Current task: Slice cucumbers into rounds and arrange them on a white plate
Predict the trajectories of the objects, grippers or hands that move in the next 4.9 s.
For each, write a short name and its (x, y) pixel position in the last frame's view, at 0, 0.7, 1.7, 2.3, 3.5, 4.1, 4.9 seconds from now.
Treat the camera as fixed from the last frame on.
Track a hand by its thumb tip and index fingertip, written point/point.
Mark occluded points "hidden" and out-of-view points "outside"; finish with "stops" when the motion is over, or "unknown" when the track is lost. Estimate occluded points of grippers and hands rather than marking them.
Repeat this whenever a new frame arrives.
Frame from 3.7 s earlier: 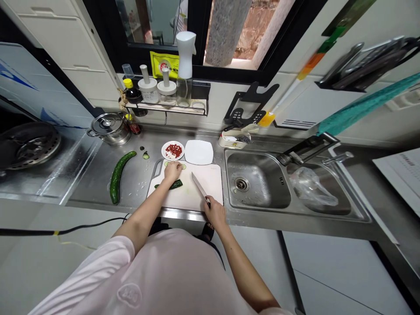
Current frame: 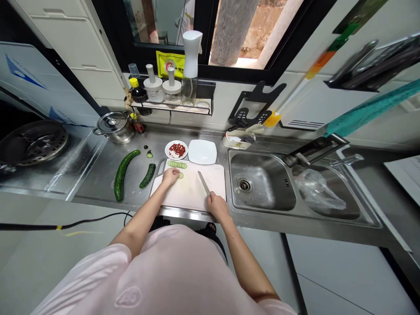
kitchen knife with black handle: (205, 186) (190, 188) stops
right hand: (210, 197)/(211, 198) (198, 197)/(198, 198) (197, 196)/(196, 196) (197, 194)/(194, 193) (199, 200)/(198, 199) (196, 195)/(193, 194) (196, 196)/(193, 195)

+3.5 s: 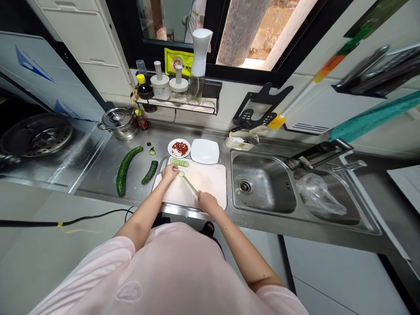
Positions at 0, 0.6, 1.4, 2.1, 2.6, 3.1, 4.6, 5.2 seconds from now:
kitchen knife with black handle: (191, 186) (189, 184) (189, 184) (191, 188) (192, 189) (200, 188) (204, 188) (203, 187)
round cucumber slice: (181, 174) (181, 174) (181, 175) (181, 174) (181, 174) (182, 174) (173, 168) hidden
left hand: (179, 171)/(177, 169) (179, 171)/(177, 170) (179, 171)/(177, 170) (179, 171)/(177, 169) (177, 170)/(177, 170) (179, 173)/(179, 170) (170, 168)/(170, 168) (186, 165)/(185, 161)
right hand: (201, 199)/(199, 197) (197, 193)/(194, 193) (197, 194)/(194, 193) (201, 199)/(198, 198) (201, 202)/(199, 201) (203, 201)/(204, 198) (208, 202)/(211, 204) (208, 202)/(210, 204)

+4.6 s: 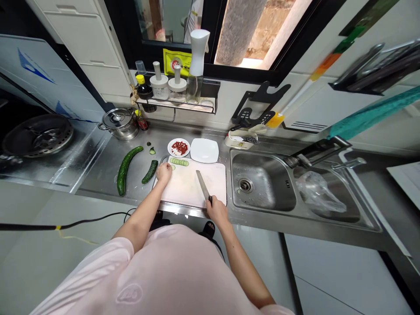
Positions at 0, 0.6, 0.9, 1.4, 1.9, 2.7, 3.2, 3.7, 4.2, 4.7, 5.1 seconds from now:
kitchen knife with black handle: (203, 186) (203, 186) (204, 187) (204, 187) (196, 190) (194, 191) (193, 190) (192, 187) (191, 187) (193, 189) (194, 191)
round cucumber slice: (186, 163) (187, 163) (187, 163) (186, 171) (184, 174) stops
left hand: (170, 167)/(170, 167) (186, 164)/(185, 160) (185, 164)/(186, 162) (183, 170)/(184, 167) (180, 173)/(182, 171) stops
right hand: (208, 201)/(211, 202) (207, 201)/(210, 203) (208, 201)/(210, 203) (208, 200)/(211, 202) (201, 202)/(203, 203) (199, 203)/(201, 204) (198, 203)/(200, 204) (197, 199)/(199, 200) (198, 198)/(199, 198) (200, 201)/(201, 201) (201, 204)/(203, 204)

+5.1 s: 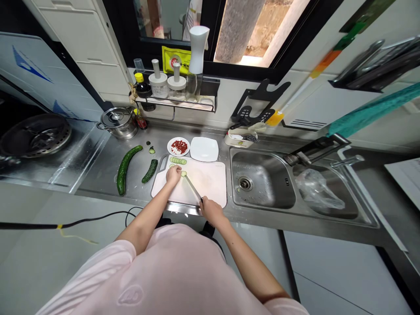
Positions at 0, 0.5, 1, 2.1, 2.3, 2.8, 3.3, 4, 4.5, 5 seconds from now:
kitchen knife with black handle: (194, 190) (192, 185) (192, 186) (195, 193) (197, 193) (206, 188) (206, 184) stops
round cucumber slice: (184, 173) (184, 174) (184, 174) (184, 174) (184, 174) (185, 174) (174, 169) (172, 168) (172, 167) hidden
left hand: (179, 171)/(181, 170) (180, 171)/(181, 170) (179, 171)/(181, 170) (180, 171)/(181, 170) (180, 172)/(181, 170) (183, 174)/(183, 173) (172, 170)/(172, 169) (168, 169)/(170, 167) (169, 168)/(170, 167) (182, 163)/(183, 158)
right hand: (201, 203)/(203, 203) (198, 197)/(200, 198) (198, 197)/(200, 198) (202, 206)/(204, 207) (203, 207)/(205, 208) (209, 203)/(212, 205) (209, 199)/(212, 201) stops

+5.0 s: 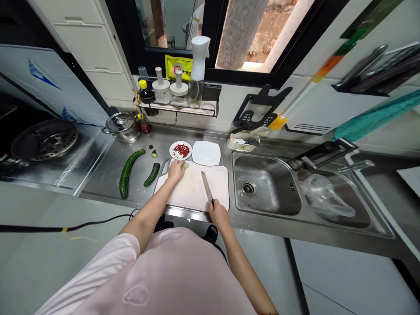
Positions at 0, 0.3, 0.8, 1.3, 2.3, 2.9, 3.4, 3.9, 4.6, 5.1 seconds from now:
kitchen knife with black handle: (207, 187) (207, 187) (207, 188) (207, 187) (197, 192) stops
round cucumber slice: (186, 165) (186, 165) (186, 168) (188, 176) stops
left hand: (184, 167)/(185, 162) (187, 166)/(188, 164) (185, 168)/(185, 167) (185, 176)/(185, 174) stops
right hand: (210, 203)/(212, 205) (210, 203)/(212, 205) (210, 203)/(212, 205) (210, 202)/(212, 205) (202, 203)/(205, 204) (204, 202)/(206, 202) stops

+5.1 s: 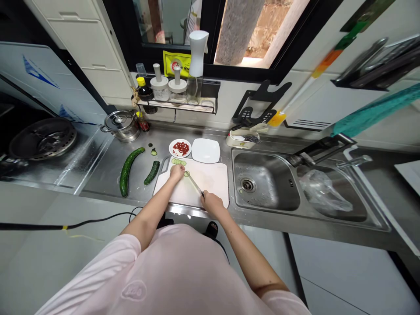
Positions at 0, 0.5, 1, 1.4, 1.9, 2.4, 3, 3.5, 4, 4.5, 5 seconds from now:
kitchen knife with black handle: (196, 186) (198, 188) (198, 188) (196, 186) (199, 191) (205, 187) stops
round cucumber slice: (187, 173) (187, 173) (187, 173) (187, 173) (187, 173) (187, 174) (175, 172) (173, 171) hidden hidden hidden
left hand: (183, 171)/(184, 169) (183, 171)/(184, 169) (183, 171)/(184, 170) (183, 171)/(184, 170) (182, 171)/(185, 170) (185, 174)/(186, 171) (172, 172)/(173, 169) (170, 173)/(171, 170) (180, 166)/(182, 162) (184, 163)/(185, 161) (185, 167)/(185, 167)
right hand: (202, 196)/(204, 197) (205, 200)/(206, 200) (204, 200)/(206, 200) (203, 196)/(203, 197) (206, 203)/(207, 203) (210, 202)/(212, 204) stops

